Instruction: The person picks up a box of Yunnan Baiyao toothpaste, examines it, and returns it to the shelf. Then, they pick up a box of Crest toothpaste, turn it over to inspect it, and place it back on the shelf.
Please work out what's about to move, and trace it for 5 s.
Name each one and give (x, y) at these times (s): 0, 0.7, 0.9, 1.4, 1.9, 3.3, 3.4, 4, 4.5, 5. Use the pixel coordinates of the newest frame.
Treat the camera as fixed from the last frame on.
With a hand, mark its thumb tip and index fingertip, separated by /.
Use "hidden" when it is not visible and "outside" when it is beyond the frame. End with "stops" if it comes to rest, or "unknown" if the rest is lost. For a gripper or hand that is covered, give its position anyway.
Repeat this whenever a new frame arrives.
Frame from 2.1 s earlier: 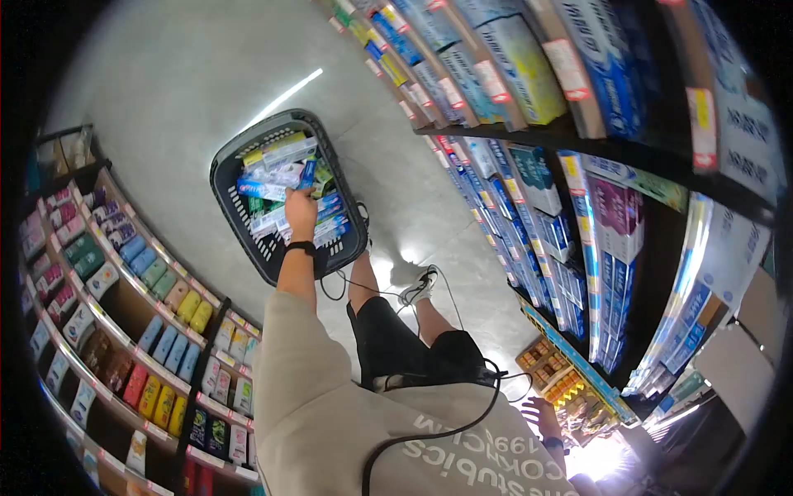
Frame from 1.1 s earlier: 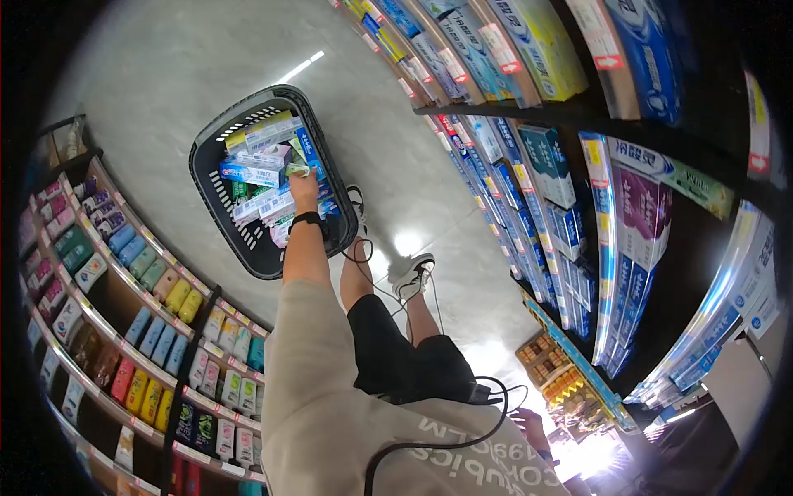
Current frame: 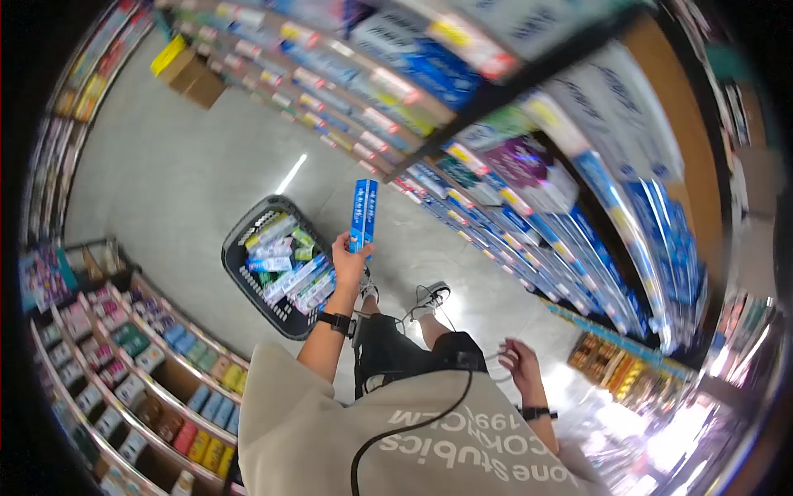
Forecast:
blue Yunnan Baiyao toothpaste box: (363, 216) (607, 332) (616, 349) (634, 346) (676, 335) (711, 275) (711, 275) (717, 282) (709, 279) (709, 278)
left hand: (371, 247)/(356, 235) (587, 362)/(609, 334) (600, 379)/(620, 355) (636, 353)/(650, 336) (684, 324)/(695, 304) (720, 263)/(719, 246) (720, 263)/(718, 246) (717, 290)/(730, 258) (706, 283)/(718, 257) (707, 280)/(717, 254)
right hand: (518, 343)/(507, 340) (612, 349)/(610, 332) (620, 356)/(620, 340) (642, 358)/(646, 332) (681, 366)/(691, 335) (713, 304)/(723, 285) (711, 309)/(723, 285) (715, 307)/(728, 291) (709, 305)/(723, 290) (709, 305)/(723, 289)

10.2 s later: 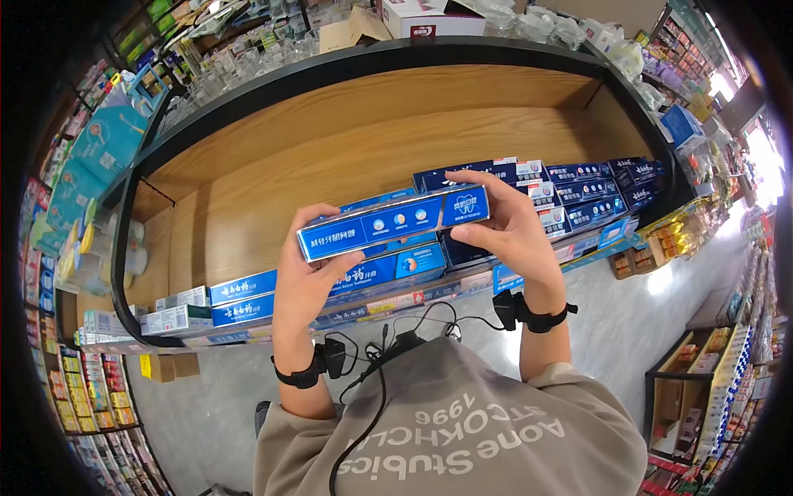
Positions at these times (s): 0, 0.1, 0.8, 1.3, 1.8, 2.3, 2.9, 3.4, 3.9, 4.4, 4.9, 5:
left hand: (362, 253)/(337, 213) (363, 254)/(338, 213) (363, 253)/(337, 212) (362, 252)/(336, 213) (313, 231)/(330, 234) (308, 228)/(335, 243) (283, 225)/(341, 246) (286, 225)/(338, 246) (286, 222)/(341, 246) (286, 224)/(341, 245) (293, 229)/(340, 250) (295, 228)/(342, 250)
right hand: (452, 234)/(451, 178) (453, 233)/(451, 178) (453, 236)/(451, 178) (453, 233)/(451, 176) (463, 216)/(455, 195) (464, 214)/(463, 210) (469, 207)/(462, 212) (488, 188)/(462, 211) (495, 182)/(464, 206) (493, 182)/(466, 206) (495, 180)/(462, 182) (496, 179)/(463, 181)

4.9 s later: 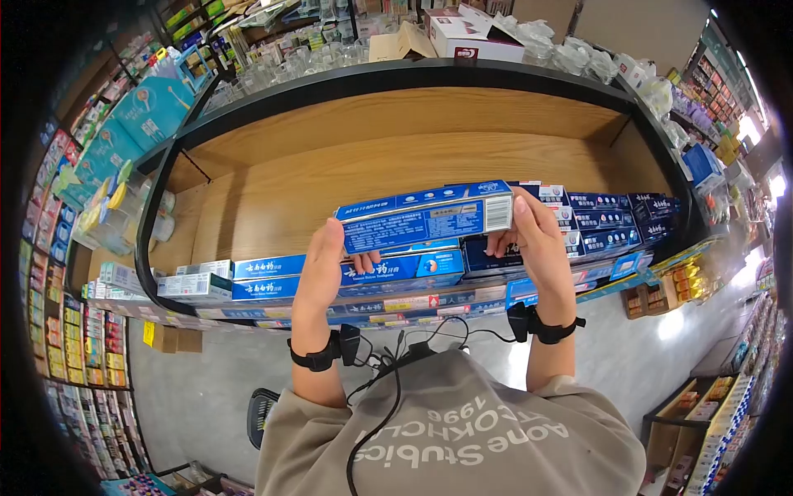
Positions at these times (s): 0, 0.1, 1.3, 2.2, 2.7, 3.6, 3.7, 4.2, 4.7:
left hand: (331, 215)/(369, 242) (332, 214)/(371, 242) (331, 202)/(353, 182) (372, 231)/(373, 210) (388, 238)/(379, 223) (393, 244)/(379, 230) (392, 243)/(378, 231) (385, 251)/(371, 232) (368, 237)/(371, 224)
right hand: (518, 195)/(488, 195) (518, 194)/(488, 194) (509, 199)/(488, 179) (478, 244)/(483, 200) (486, 212)/(484, 209) (494, 204)/(490, 224) (494, 204)/(489, 225) (488, 205)/(485, 227) (484, 209)/(481, 228)

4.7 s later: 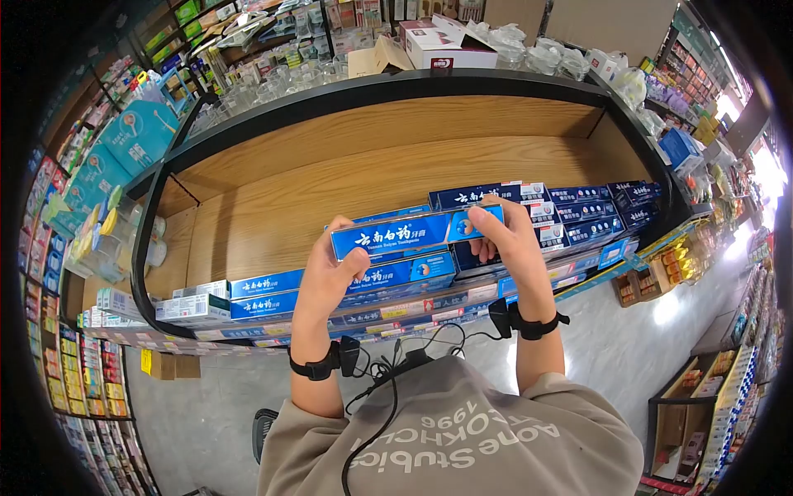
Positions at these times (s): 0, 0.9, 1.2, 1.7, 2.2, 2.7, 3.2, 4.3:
left hand: (363, 245)/(363, 234) (356, 234)/(362, 244) (350, 224)/(361, 245) (345, 227)/(362, 252) (341, 224)/(364, 257) (349, 227)/(353, 260) (355, 230)/(362, 253) (386, 261)/(386, 218)
right hand: (469, 211)/(468, 229) (479, 213)/(467, 208) (460, 239)/(465, 218) (465, 226)/(462, 218) (464, 227)/(465, 218) (464, 227)/(466, 220) (464, 228)/(468, 222) (468, 244)/(466, 199)

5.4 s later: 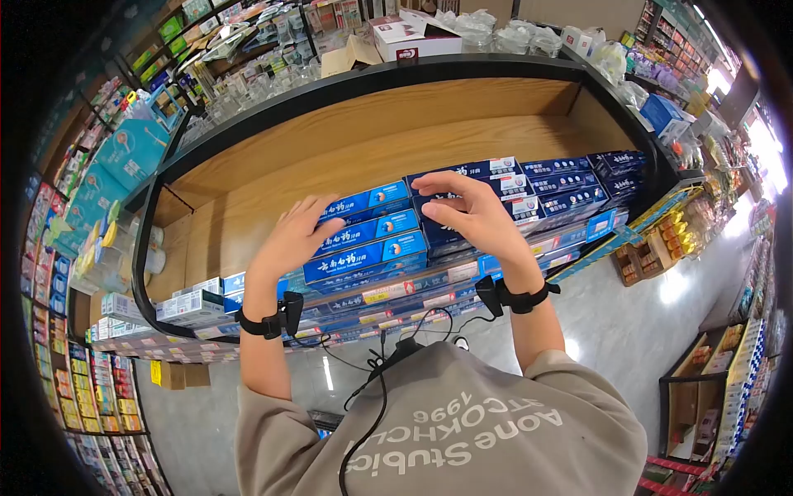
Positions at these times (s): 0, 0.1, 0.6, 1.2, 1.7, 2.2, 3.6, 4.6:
left hand: (342, 235)/(335, 198) (357, 256)/(346, 195) (360, 277)/(356, 199) (361, 275)/(355, 202) (374, 293)/(360, 201) (208, 422)/(211, 407) outside outside
right hand: (425, 210)/(419, 183) (428, 209)/(418, 185) (426, 210)/(418, 188) (425, 207)/(418, 187) (502, 149)/(489, 143) (447, 342)/(434, 346) (295, 423)/(299, 418) (314, 439)/(312, 437)

